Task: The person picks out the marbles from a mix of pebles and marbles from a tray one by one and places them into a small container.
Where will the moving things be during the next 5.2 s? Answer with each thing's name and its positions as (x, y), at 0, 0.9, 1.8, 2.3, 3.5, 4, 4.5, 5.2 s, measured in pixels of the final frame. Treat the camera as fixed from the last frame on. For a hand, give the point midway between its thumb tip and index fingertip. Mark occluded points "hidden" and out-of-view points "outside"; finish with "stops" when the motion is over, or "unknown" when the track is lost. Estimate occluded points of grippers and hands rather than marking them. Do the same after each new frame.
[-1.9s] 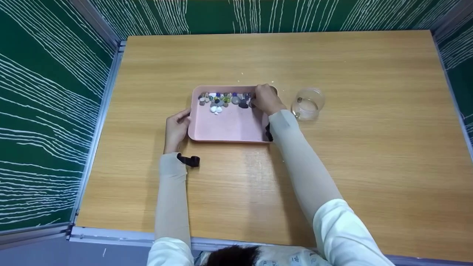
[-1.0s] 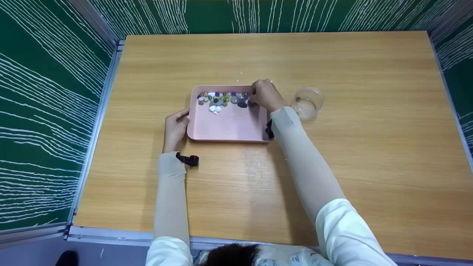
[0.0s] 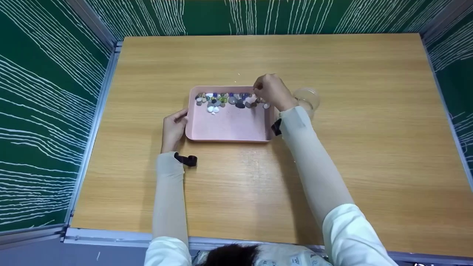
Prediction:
small glass marble: (256, 90) (271, 89) (288, 93) (295, 97) (301, 100) (300, 99) hidden hidden
right hand: (264, 90) (280, 89) (298, 93) (304, 96) (311, 100) (309, 100) (309, 98) (305, 95)

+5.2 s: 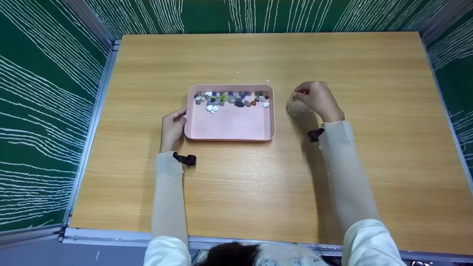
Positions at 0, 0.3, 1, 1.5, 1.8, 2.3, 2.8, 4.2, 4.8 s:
right hand: (305, 93) (298, 89) (278, 87) (263, 90) (258, 91) (254, 93) (251, 94) (252, 97) (252, 98)

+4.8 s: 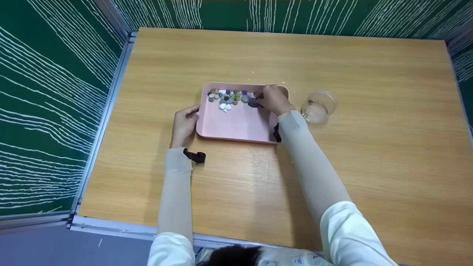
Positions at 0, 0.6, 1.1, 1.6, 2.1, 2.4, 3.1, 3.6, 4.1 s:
pale glass marble: hidden hidden hidden (271, 95) (281, 94) (288, 93) (308, 96) (316, 100) (320, 102)
right hand: (266, 98) (272, 99) (271, 97) (280, 95) (290, 94) (297, 93) (318, 97) (327, 100) (331, 103)

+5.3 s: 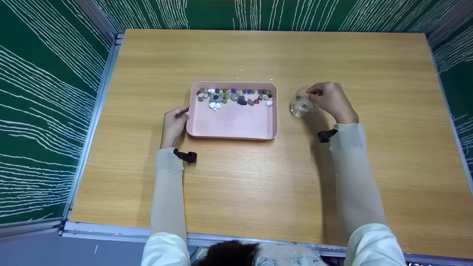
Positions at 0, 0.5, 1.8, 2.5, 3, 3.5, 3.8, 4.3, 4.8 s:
right hand: (316, 95) (317, 94) (295, 86) (278, 84) (268, 86) (267, 88) (270, 91) (269, 93) (268, 94)

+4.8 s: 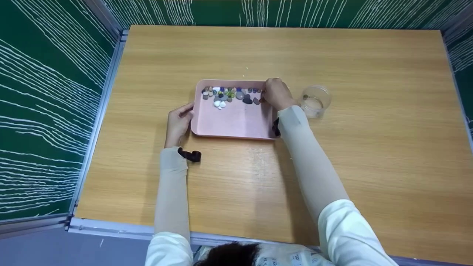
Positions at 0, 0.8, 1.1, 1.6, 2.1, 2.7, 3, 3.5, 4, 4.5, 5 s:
dark green glass marble: hidden hidden hidden hidden hidden hidden (273, 87) (282, 87) (290, 90) (296, 91) (304, 93)
right hand: (274, 93) (273, 93) (273, 91) (272, 94) (271, 91) (278, 86) (282, 87) (292, 87) (300, 88) (306, 90) (314, 93)

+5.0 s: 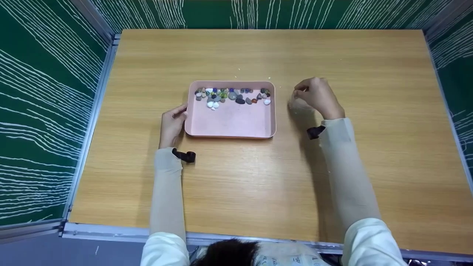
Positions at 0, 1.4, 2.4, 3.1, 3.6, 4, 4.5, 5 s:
dark green glass marble: (295, 92) (303, 97) (303, 96) hidden hidden hidden hidden hidden
right hand: (305, 91) (313, 97) (313, 96) (313, 94) (309, 91) (299, 87) (289, 85) (278, 86)

